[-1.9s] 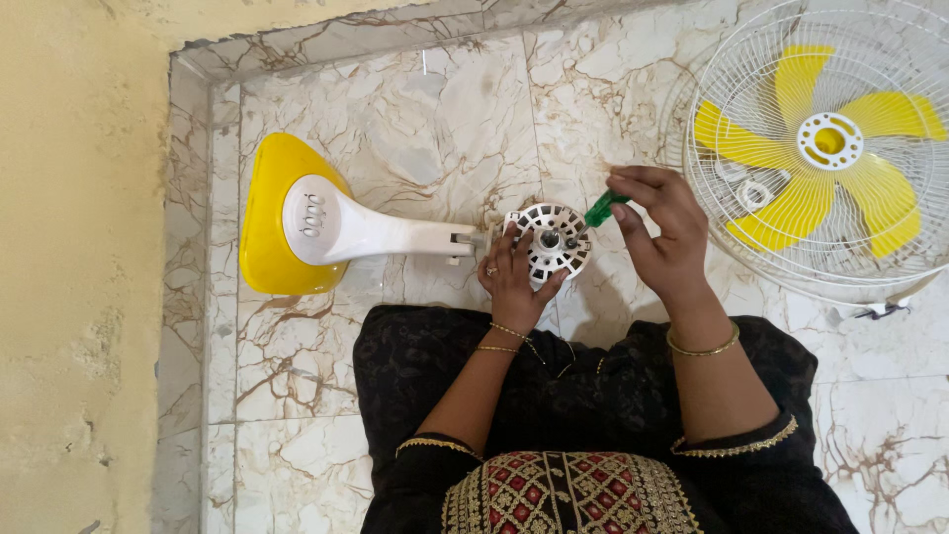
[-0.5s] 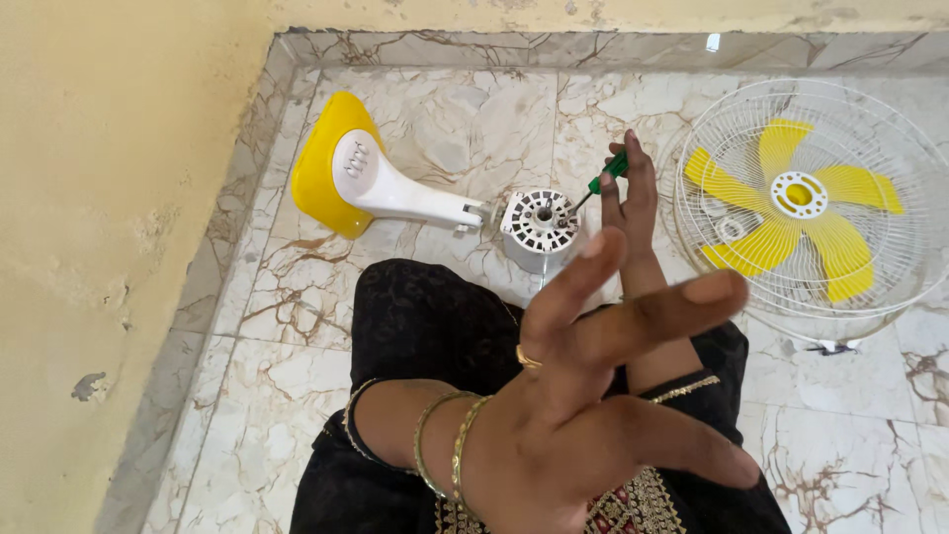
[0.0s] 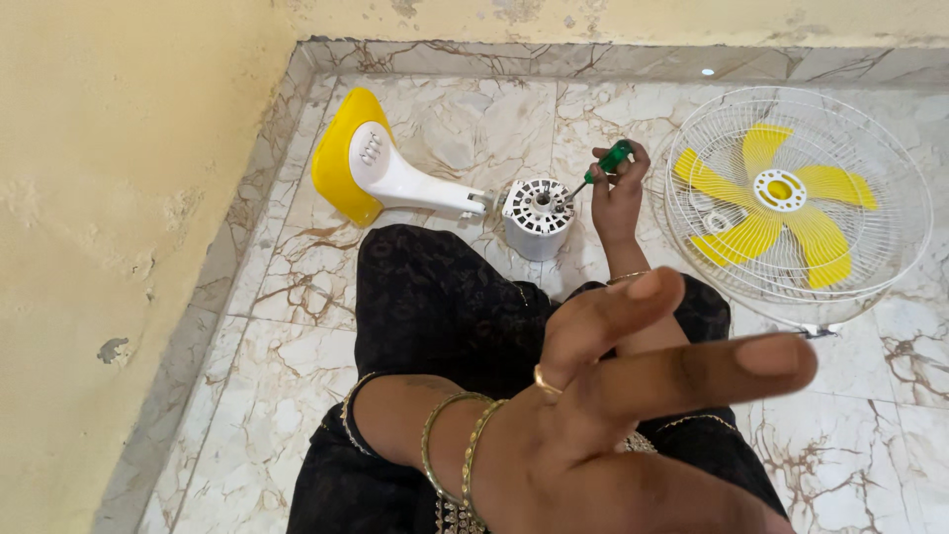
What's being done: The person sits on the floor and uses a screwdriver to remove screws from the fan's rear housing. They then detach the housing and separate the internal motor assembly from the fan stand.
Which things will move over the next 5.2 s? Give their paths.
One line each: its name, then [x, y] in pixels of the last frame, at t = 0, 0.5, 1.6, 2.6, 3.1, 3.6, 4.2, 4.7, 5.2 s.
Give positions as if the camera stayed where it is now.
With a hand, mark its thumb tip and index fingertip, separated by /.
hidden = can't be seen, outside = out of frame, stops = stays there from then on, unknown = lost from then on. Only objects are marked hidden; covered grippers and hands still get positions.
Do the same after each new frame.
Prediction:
green-handled screwdriver: [590, 177] [594, 176] [549, 174] [525, 151] [531, 154] [533, 157] stops
left hand: outside/[807, 527] [525, 214]/[519, 186] [523, 200]/[522, 207] [514, 188]/[522, 196] [516, 190]/[524, 201] [516, 193]/[525, 203] stops
right hand: [596, 166]/[627, 139] [601, 170]/[622, 147] [576, 191]/[580, 177] [558, 214]/[563, 205] [561, 219]/[561, 206] [560, 216]/[558, 200] [557, 215]/[558, 204] [557, 219]/[562, 207] [556, 217]/[555, 204]

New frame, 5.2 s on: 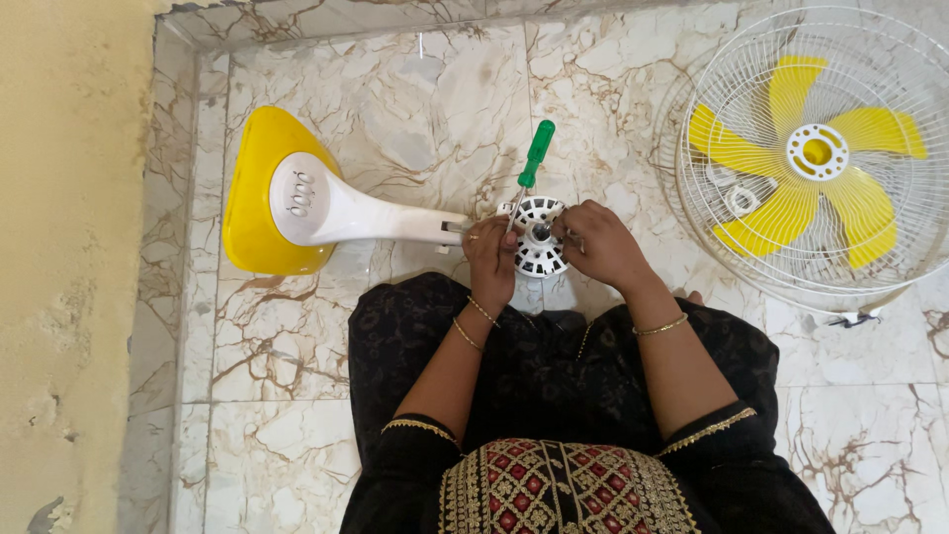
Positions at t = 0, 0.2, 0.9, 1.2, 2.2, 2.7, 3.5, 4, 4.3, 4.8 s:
small metal screw: hidden hidden hidden hidden hidden [616, 203] [637, 229] stops
right hand: [563, 248]/[561, 234] [563, 243]/[570, 230] [565, 248]/[563, 233] [563, 249]/[561, 234] [572, 240]/[576, 228] [627, 202]/[639, 192] [647, 229]/[647, 229] [666, 188]/[670, 180] [581, 254]/[576, 234] [580, 254]/[579, 239]

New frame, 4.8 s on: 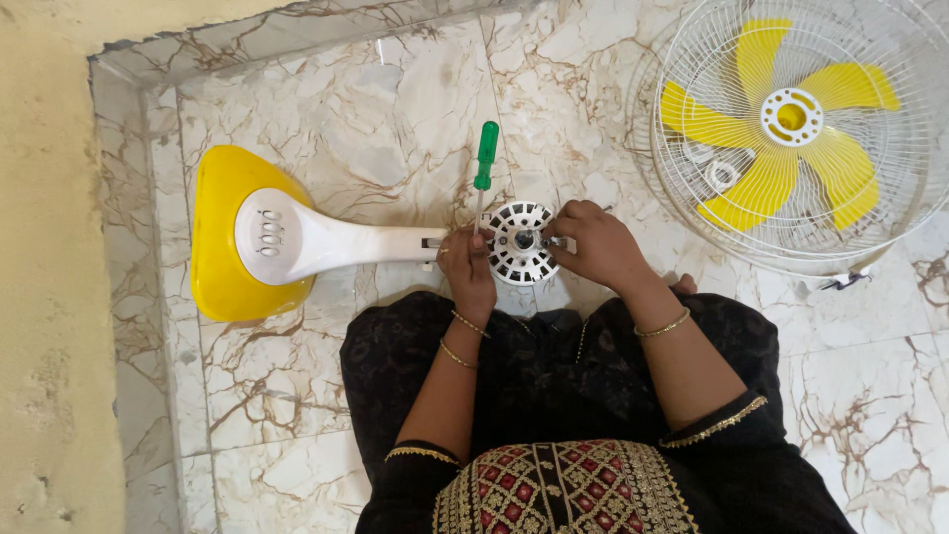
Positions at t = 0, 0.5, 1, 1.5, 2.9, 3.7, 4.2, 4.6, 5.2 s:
green-handled screwdriver: [482, 181] [484, 184] [472, 187] [504, 195] [503, 220] [490, 230] [489, 234] [487, 236] [483, 239]
small dark metal ring: [547, 242] [619, 185] [615, 220] stops
left hand: [477, 235]/[489, 240] [478, 238]/[491, 242] [467, 243]/[482, 239] [475, 265]/[505, 266] outside [484, 242]/[481, 226] stops
right hand: [551, 253]/[549, 238] [614, 189]/[622, 185] [613, 221]/[622, 216] [628, 153]/[606, 144] [521, 205]/[535, 186] [493, 212]/[494, 193] [474, 215]/[485, 188] [473, 220]/[483, 191] [480, 224]/[470, 202]

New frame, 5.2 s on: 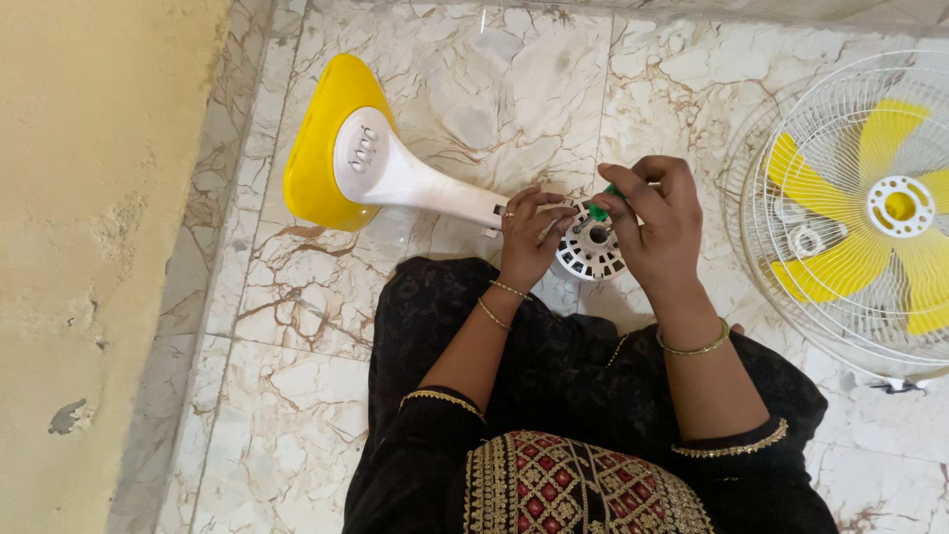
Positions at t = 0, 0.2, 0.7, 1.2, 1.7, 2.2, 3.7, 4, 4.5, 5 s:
green-handled screwdriver: [599, 209] [598, 210] [580, 214] [589, 210] [594, 217] [615, 220] [609, 210] [605, 215] stops
left hand: [569, 223]/[572, 211] [570, 222]/[574, 210] [578, 222]/[583, 201] [587, 226]/[594, 196] [600, 222]/[584, 209] [608, 224]/[595, 207] [544, 219]/[524, 190] [560, 229]/[536, 189] stops
right hand: [599, 195]/[606, 167] [603, 196]/[602, 169] [592, 212]/[571, 187] [621, 211]/[597, 180] [597, 213]/[598, 181] [609, 235]/[611, 190] [609, 216]/[627, 175] [607, 219]/[624, 178] [607, 224]/[626, 183] [602, 223]/[618, 178]

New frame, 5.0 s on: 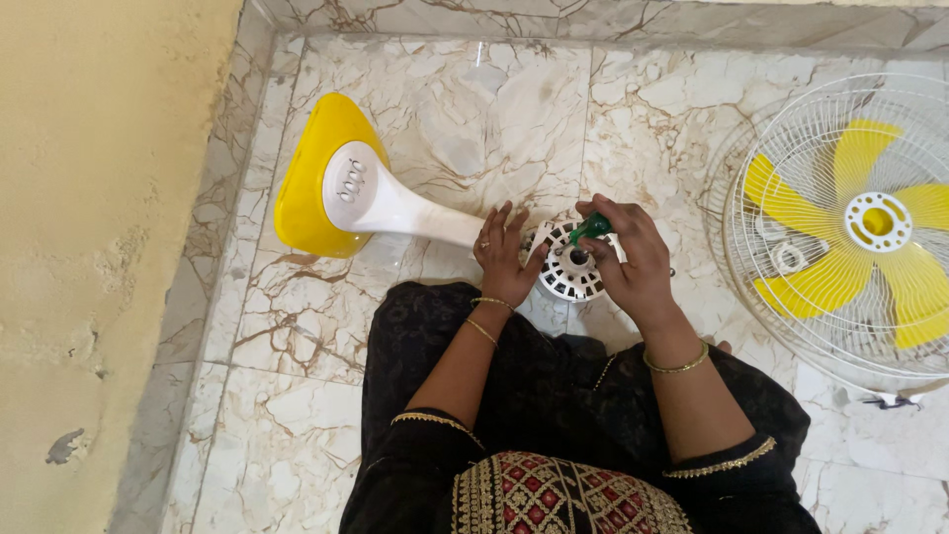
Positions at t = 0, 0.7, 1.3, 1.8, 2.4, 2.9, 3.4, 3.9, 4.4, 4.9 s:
green-handled screwdriver: [580, 233] [572, 229] [566, 233] [558, 240] [546, 241] [558, 229] stops
left hand: [547, 248]/[526, 212] [546, 256]/[554, 246] [554, 250]/[564, 238] [538, 232]/[540, 213] [554, 243]/[558, 234] [559, 239]/[564, 230] [555, 245]/[560, 246] [562, 246]/[564, 238] stops
right hand: [582, 238]/[594, 194] [574, 219]/[601, 191] [597, 227]/[582, 195] [564, 231]/[552, 207] [552, 251]/[525, 222] [565, 217]/[566, 188] [566, 228]/[555, 193] [563, 216]/[565, 197] [556, 220]/[564, 201] [573, 221]/[565, 201]

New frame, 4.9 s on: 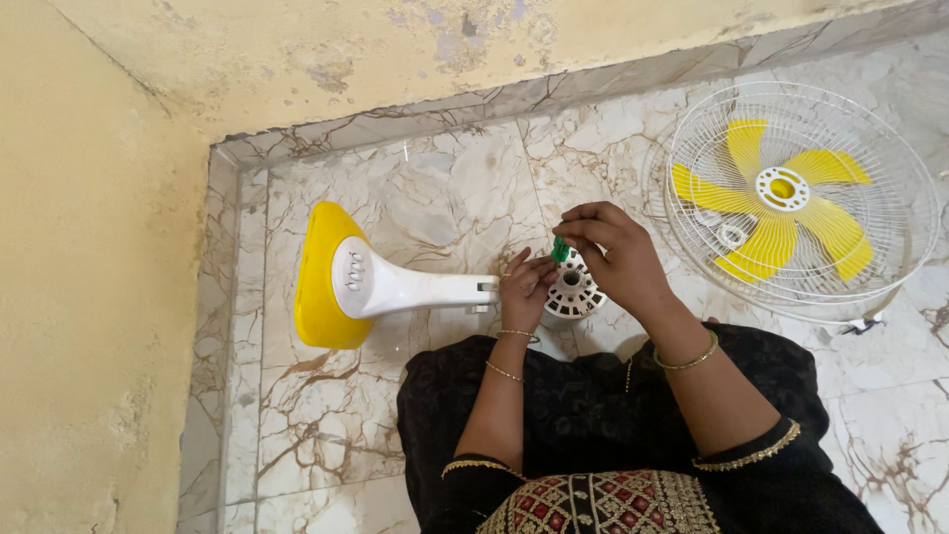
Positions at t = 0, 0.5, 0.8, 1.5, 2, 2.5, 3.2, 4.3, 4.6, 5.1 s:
green-handled screwdriver: [559, 254] [560, 254] [556, 256] [553, 272] [562, 269] [566, 257] [571, 265] [567, 263] [563, 268] hidden
left hand: [554, 274]/[555, 264] [557, 274]/[551, 271] [553, 276]/[554, 268] [555, 288]/[550, 277] [559, 280]/[556, 273] [559, 278]/[556, 270] [558, 284]/[556, 275] stops
right hand: [570, 242]/[558, 228] [559, 241]/[560, 226] [561, 242]/[552, 234] [555, 280]/[541, 254] [561, 260]/[566, 238] [572, 275]/[557, 267] [560, 267]/[556, 237] [552, 266]/[562, 245] [555, 270]/[568, 262] [573, 280]/[562, 269]

